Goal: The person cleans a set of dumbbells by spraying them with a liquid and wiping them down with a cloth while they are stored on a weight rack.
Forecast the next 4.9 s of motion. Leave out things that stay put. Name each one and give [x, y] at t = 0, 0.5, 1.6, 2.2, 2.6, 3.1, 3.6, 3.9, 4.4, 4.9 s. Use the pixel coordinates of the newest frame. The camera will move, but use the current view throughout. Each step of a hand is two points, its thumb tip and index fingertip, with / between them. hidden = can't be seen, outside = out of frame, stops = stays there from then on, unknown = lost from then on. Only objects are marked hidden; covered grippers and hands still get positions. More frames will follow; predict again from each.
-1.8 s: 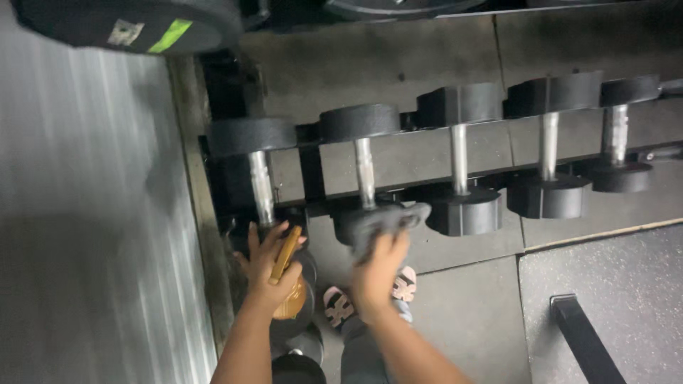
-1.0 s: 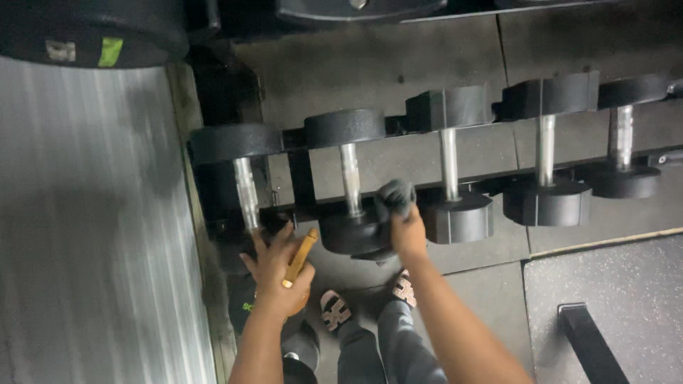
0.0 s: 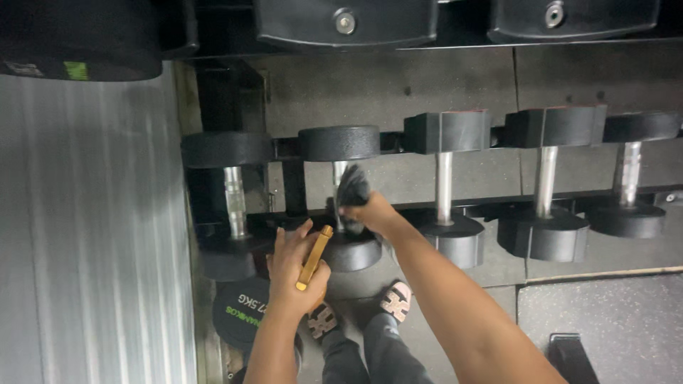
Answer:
amber spray bottle: [311, 271] [321, 285] [420, 277] [380, 279] [379, 280] [380, 276] [380, 277] [381, 276] [376, 276] [376, 280]
dark gray cleaning cloth: [351, 196] [359, 262] [491, 218] [462, 217] [481, 210] [482, 214] [408, 260] [417, 262] [526, 209] [457, 217]
left hand: [323, 264]/[322, 234] [334, 280]/[332, 250] [440, 268]/[439, 250] [395, 266]/[397, 249] [393, 270]/[395, 249] [397, 267]/[399, 241] [396, 270]/[398, 243] [399, 265]/[400, 240] [390, 271]/[393, 243] [390, 267]/[387, 215]
right hand: [341, 212]/[349, 204] [365, 288]/[368, 259] [480, 233]/[506, 214] [462, 239]/[467, 222] [484, 225]/[502, 204] [483, 226]/[497, 212] [455, 233]/[444, 226] [433, 244]/[420, 233] [511, 226]/[542, 214] [402, 230]/[403, 222]

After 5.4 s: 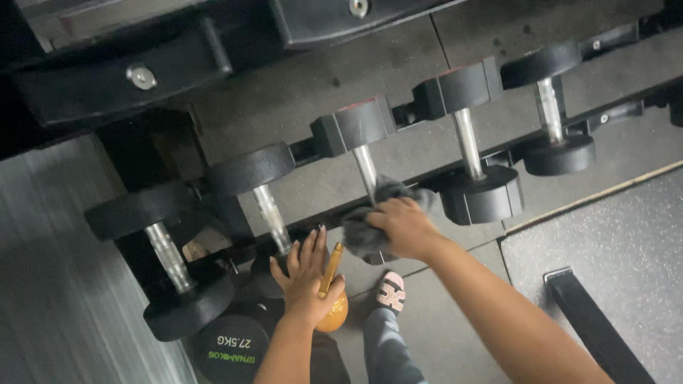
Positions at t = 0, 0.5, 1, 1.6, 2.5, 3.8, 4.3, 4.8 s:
amber spray bottle: [331, 298] [329, 271] [316, 265] [304, 260] [264, 249] [277, 232] [285, 229] [291, 233]
dark gray cleaning cloth: [379, 217] [387, 161] [359, 183] [350, 131] [391, 139] [400, 136] [361, 176] [383, 150]
left hand: [341, 282]/[321, 232] [319, 257]/[303, 214] [307, 250]/[289, 214] [292, 245]/[294, 218] [268, 232]/[261, 216] [282, 213]/[284, 189] [290, 213]/[292, 190] [298, 211]/[297, 186]
right hand: [384, 246]/[372, 228] [371, 169]/[388, 149] [354, 203]/[364, 181] [354, 157]/[352, 112] [394, 158]/[397, 135] [407, 118]/[409, 118] [334, 196]/[330, 181] [389, 164]/[395, 141]

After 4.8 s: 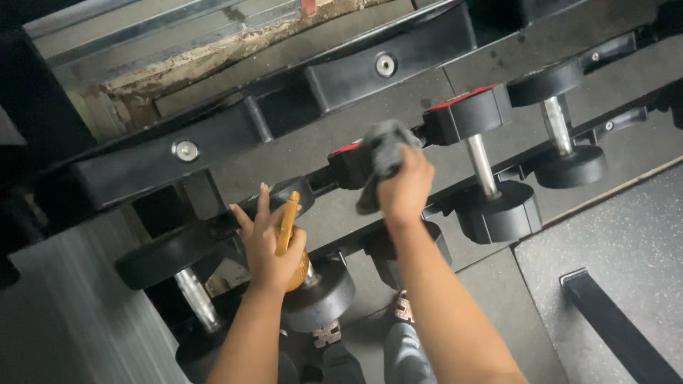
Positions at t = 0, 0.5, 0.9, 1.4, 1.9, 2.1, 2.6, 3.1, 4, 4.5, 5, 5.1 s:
amber spray bottle: [291, 251] [355, 223] [338, 232] [270, 240] [266, 239] [269, 236] [271, 245] [276, 244] [276, 248] [266, 255] [373, 301] [378, 302]
dark gray cleaning cloth: [383, 158] [452, 185] [408, 141] [361, 167] [366, 131] [387, 141] [365, 158] [388, 186] [379, 214] [457, 285] [482, 306] [481, 308]
left hand: [298, 228]/[296, 201] [372, 201]/[366, 187] [352, 211]/[343, 191] [281, 213]/[283, 198] [280, 214]/[282, 201] [284, 210]/[287, 198] [288, 220]/[289, 203] [290, 224]/[293, 208] [288, 222]/[289, 205] [281, 237]/[284, 215] [400, 310]/[405, 286] [406, 309]/[410, 290]
right hand: [391, 172]/[396, 148] [466, 177]/[469, 163] [413, 137]/[421, 111] [309, 211]/[304, 193] [382, 129]/[380, 106] [387, 116]/[380, 113] [343, 170]/[357, 137] [380, 196]/[396, 177] [373, 223]/[377, 204] [447, 289]/[477, 270] [492, 307]/[489, 297] [487, 310]/[485, 296]

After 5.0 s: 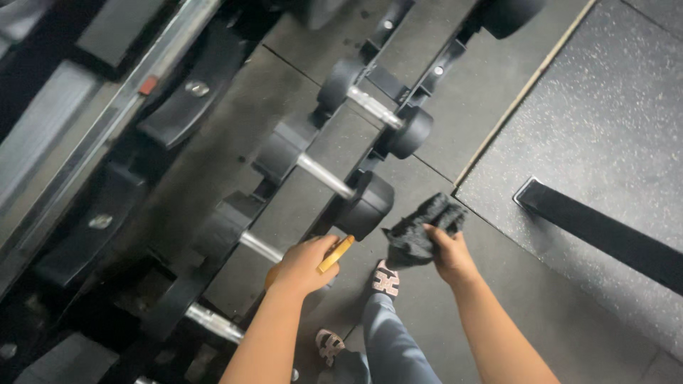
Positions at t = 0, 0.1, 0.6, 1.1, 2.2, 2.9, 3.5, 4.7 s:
amber spray bottle: [309, 267] [315, 266] [330, 253] [320, 207] [306, 227] stops
dark gray cleaning cloth: [423, 230] [418, 233] [390, 189] [372, 219] [380, 229] [381, 204] [361, 238] [361, 253]
left hand: [335, 265]/[335, 242] [343, 262]/[342, 244] [352, 251]/[350, 238] [328, 205]/[324, 190] [322, 216]/[322, 201] [320, 220]/[319, 204] [318, 220]/[317, 201] [318, 217]/[315, 199]
right hand: [429, 228]/[427, 219] [420, 232]/[419, 221] [393, 189]/[407, 178] [376, 248]/[374, 212] [366, 247]/[358, 216] [378, 198]/[371, 196] [355, 265]/[367, 234] [353, 298]/[342, 284]

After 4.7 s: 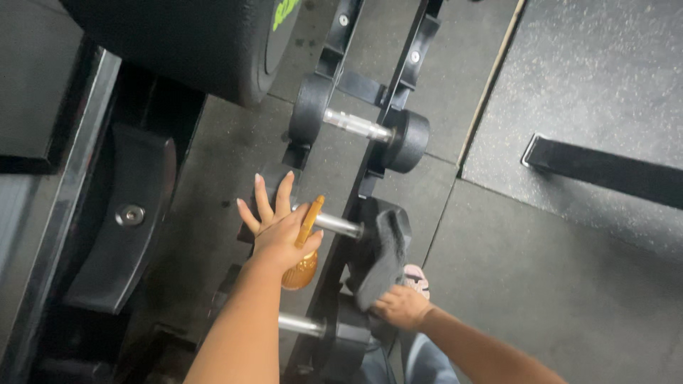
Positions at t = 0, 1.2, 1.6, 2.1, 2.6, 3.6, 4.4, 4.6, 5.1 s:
amber spray bottle: [302, 252] [305, 241] [305, 240] [307, 229] [291, 239] [276, 234] [248, 262] [249, 274] [240, 265]
dark gray cleaning cloth: [382, 259] [434, 217] [419, 227] [411, 203] [353, 177] [335, 173] [319, 141] [283, 121] [271, 126]
left hand: [320, 238]/[314, 215] [323, 230]/[319, 211] [325, 228]/[319, 203] [318, 221]/[311, 195] [296, 223]/[288, 199] [283, 221]/[271, 194] [255, 244]/[249, 217] [256, 243]/[250, 227] [248, 245]/[235, 227]
right hand: [382, 312]/[366, 300] [426, 241]/[419, 229] [408, 240]/[407, 229] [425, 207]/[425, 186] [326, 195]/[327, 172] [321, 201]/[340, 181] [328, 168]/[327, 136] [296, 141]/[293, 107] [276, 150]/[275, 120]

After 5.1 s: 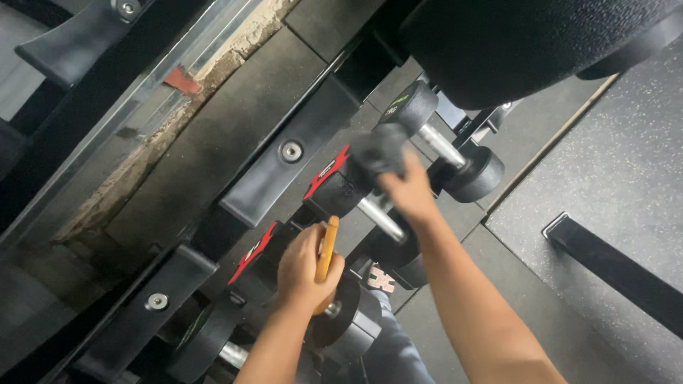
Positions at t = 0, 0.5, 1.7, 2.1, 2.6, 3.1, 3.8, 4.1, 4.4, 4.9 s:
amber spray bottle: [323, 269] [298, 289] [304, 290] [306, 290] [299, 296] [283, 314] [327, 287] [336, 283] [338, 266] [343, 281]
dark gray cleaning cloth: [379, 154] [341, 201] [342, 219] [369, 166] [348, 205] [342, 203] [380, 160] [389, 172] [378, 214] [361, 221]
left hand: [335, 252]/[326, 233] [301, 263]/[295, 245] [311, 265]/[303, 245] [314, 269]/[305, 248] [310, 281]/[306, 255] [284, 299]/[286, 275] [328, 270]/[327, 243] [340, 264]/[339, 237] [341, 257]/[344, 231] [348, 269]/[345, 244]
right hand: [379, 175]/[381, 149] [329, 247]/[309, 233] [356, 252]/[343, 219] [369, 149]/[371, 141] [336, 223]/[323, 210] [298, 238]/[295, 217] [381, 164]/[376, 147] [387, 179]/[392, 171] [374, 226]/[379, 215] [345, 247]/[357, 225]

